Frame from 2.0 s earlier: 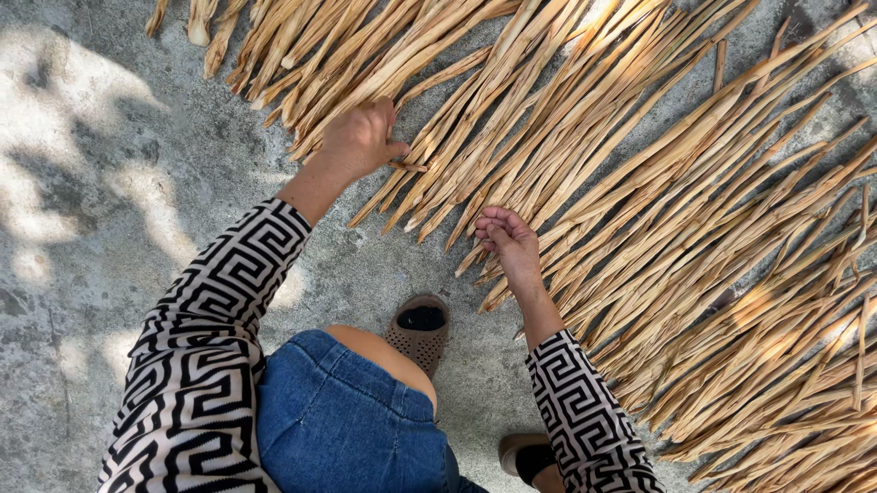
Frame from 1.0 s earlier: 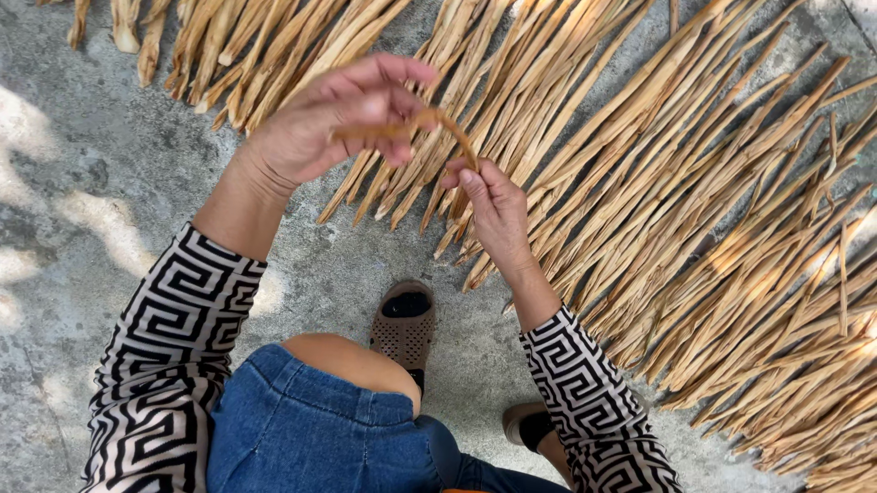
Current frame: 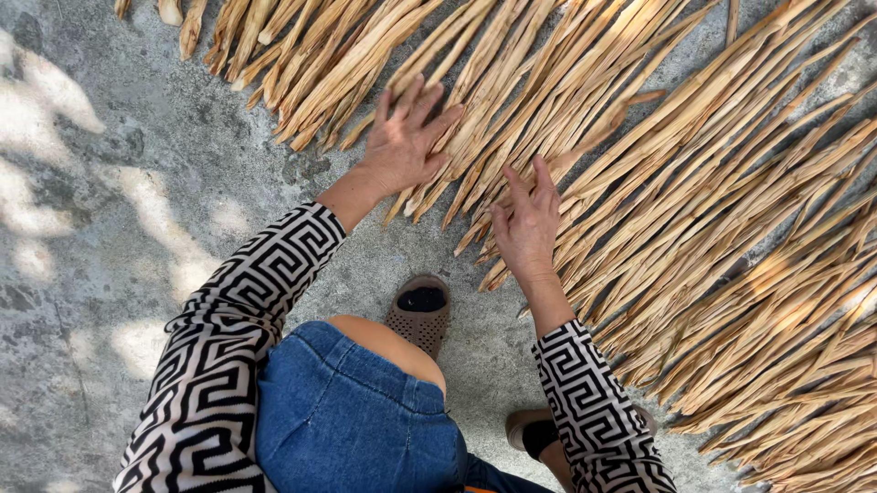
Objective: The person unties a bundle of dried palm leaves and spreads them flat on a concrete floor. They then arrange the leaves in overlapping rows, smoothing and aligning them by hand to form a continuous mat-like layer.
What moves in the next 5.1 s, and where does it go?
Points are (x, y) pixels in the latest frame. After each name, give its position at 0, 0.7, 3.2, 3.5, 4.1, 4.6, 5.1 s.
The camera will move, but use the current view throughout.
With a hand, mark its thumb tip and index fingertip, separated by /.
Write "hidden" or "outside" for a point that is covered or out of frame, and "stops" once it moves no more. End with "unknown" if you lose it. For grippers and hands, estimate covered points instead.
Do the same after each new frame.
left hand: (453, 153)/(461, 102) (411, 70)/(393, 17) unknown
right hand: (497, 207)/(515, 169) (503, 208)/(522, 171) (501, 224)/(522, 184) (497, 218)/(519, 174) (546, 224)/(576, 193) (549, 243)/(574, 220) (585, 257)/(610, 236)

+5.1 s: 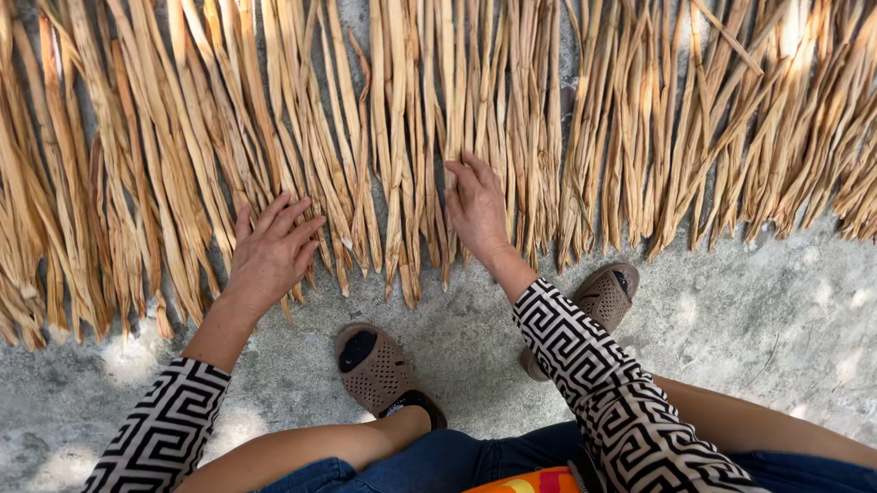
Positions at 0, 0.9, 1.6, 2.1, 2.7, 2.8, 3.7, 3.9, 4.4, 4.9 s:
left hand: (316, 247)/(320, 223) (296, 238)/(293, 189) (465, 477)/(461, 391) (441, 482)/(441, 407) (34, 195)/(4, 178) (21, 189)/outside (55, 298)/(4, 283) (250, 439)/(186, 394) (417, 307)/(399, 252) (489, 332)/(473, 307)
right hand: (452, 195)/(452, 163) (459, 96)/(453, 61) (359, 225)/(322, 205) (316, 292)/(293, 278) (339, 281)/(322, 273) (342, 278)/(324, 269) (373, 254)/(350, 241) (470, 217)/(431, 195) (533, 176)/(509, 117) (503, 246)/(476, 216)

